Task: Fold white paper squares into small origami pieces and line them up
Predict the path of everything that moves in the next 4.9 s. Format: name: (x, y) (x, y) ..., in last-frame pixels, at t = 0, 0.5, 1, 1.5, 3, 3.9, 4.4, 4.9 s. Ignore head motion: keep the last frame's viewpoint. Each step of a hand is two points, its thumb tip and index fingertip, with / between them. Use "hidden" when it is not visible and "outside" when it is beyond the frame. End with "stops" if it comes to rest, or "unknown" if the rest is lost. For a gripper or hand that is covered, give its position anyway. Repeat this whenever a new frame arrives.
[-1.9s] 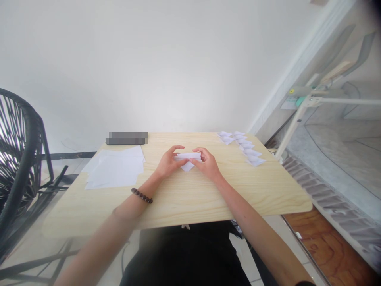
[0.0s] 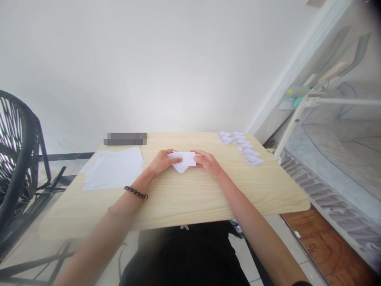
right hand: (194, 160)/(189, 153) (194, 158)/(192, 163) (194, 156)/(193, 161) (194, 163)/(190, 166) (198, 158)/(193, 156) (194, 160)/(192, 163) (193, 160)/(192, 157) (194, 159)/(191, 159)

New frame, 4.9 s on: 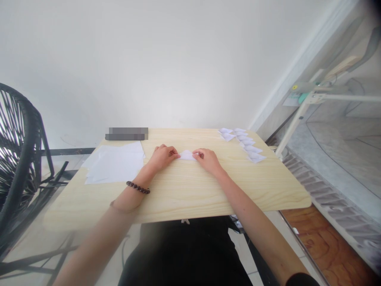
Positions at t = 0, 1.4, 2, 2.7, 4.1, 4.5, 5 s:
left hand: (180, 156)/(177, 156) (173, 155)/(176, 160) (180, 156)/(184, 156) stops

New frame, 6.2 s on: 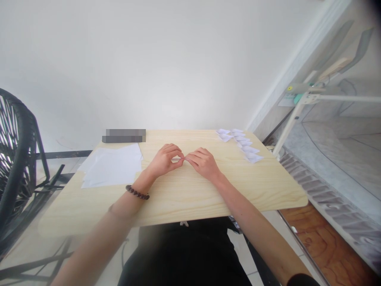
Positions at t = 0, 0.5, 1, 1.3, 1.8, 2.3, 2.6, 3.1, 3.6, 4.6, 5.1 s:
left hand: (182, 159)/(184, 159) (178, 158)/(179, 157) (177, 156)/(179, 156) (180, 158)/(182, 157) (178, 157)/(179, 157) (181, 158)/(182, 156) (182, 160)/(184, 159) (183, 161)/(185, 161) (179, 158)/(180, 158) (183, 161)/(184, 161) (182, 158)/(184, 149)
right hand: (189, 160)/(185, 159) (195, 158)/(191, 156) (196, 157)/(192, 156) (192, 159)/(188, 158) (197, 157)/(193, 155) (192, 158)/(190, 158) (189, 160)/(187, 160) (189, 161)/(187, 161) (195, 159)/(193, 160) (196, 154)/(195, 152) (195, 157)/(194, 156)

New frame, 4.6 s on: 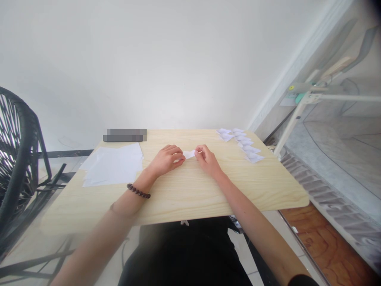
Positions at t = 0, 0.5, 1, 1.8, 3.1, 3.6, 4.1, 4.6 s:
partly folded white paper: (187, 154) (185, 155) (186, 155) (186, 151) (188, 154) (187, 152) (183, 156) (177, 163)
left hand: (184, 160)/(185, 160) (183, 157)/(185, 148) (182, 154)/(181, 153) (182, 152)/(183, 148) (185, 155)/(187, 154) (183, 155)/(185, 147) (186, 158)/(185, 152) (184, 156)/(184, 158)
right hand: (197, 154)/(196, 152) (195, 157)/(194, 155) (196, 156)/(194, 154) (195, 155)/(192, 153) (193, 156)/(191, 156) (195, 154)/(192, 153) (192, 157)/(191, 153) (190, 158)/(188, 155)

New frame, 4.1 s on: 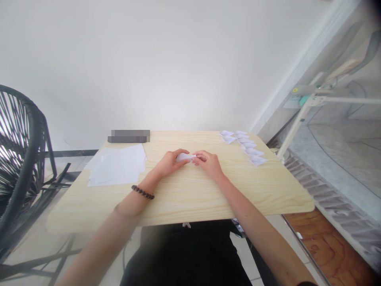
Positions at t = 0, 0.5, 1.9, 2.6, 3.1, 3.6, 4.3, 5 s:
partly folded white paper: (186, 157) (180, 164) (178, 165) (179, 165) (178, 166) (177, 167) (178, 166) (181, 167)
left hand: (189, 160)/(188, 154) (187, 157)/(187, 160) (186, 159)/(186, 161) (186, 160)/(186, 162) (188, 161)/(187, 163) (187, 161)/(186, 162) (186, 157)/(187, 161) (186, 158)/(188, 159)
right hand: (194, 159)/(193, 155) (193, 160)/(191, 157) (192, 160)/(192, 163) (193, 166)/(192, 169) (192, 164)/(193, 169) (193, 164)/(195, 169) (193, 160)/(194, 166) (195, 158)/(196, 164)

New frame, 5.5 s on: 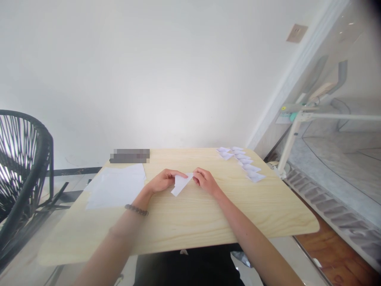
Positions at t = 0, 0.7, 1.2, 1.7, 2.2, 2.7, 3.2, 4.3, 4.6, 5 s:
partly folded white paper: (181, 184) (182, 185) (178, 184) (179, 189) (183, 185) (185, 175) (186, 170) (185, 175) stops
left hand: (177, 183)/(187, 178) (177, 179)/(188, 178) (175, 177)/(184, 177) (188, 179)/(187, 181) (185, 178)/(190, 175) (184, 178)/(187, 176) (183, 174)/(185, 170) stops
right hand: (195, 174)/(196, 180) (193, 174)/(191, 178) (192, 175)/(190, 179) (191, 179)/(190, 183) (195, 175)/(194, 181) (195, 172)/(192, 168) (195, 172)/(195, 166) (195, 173)/(194, 173) (194, 174)/(193, 171) (194, 175)/(189, 170)

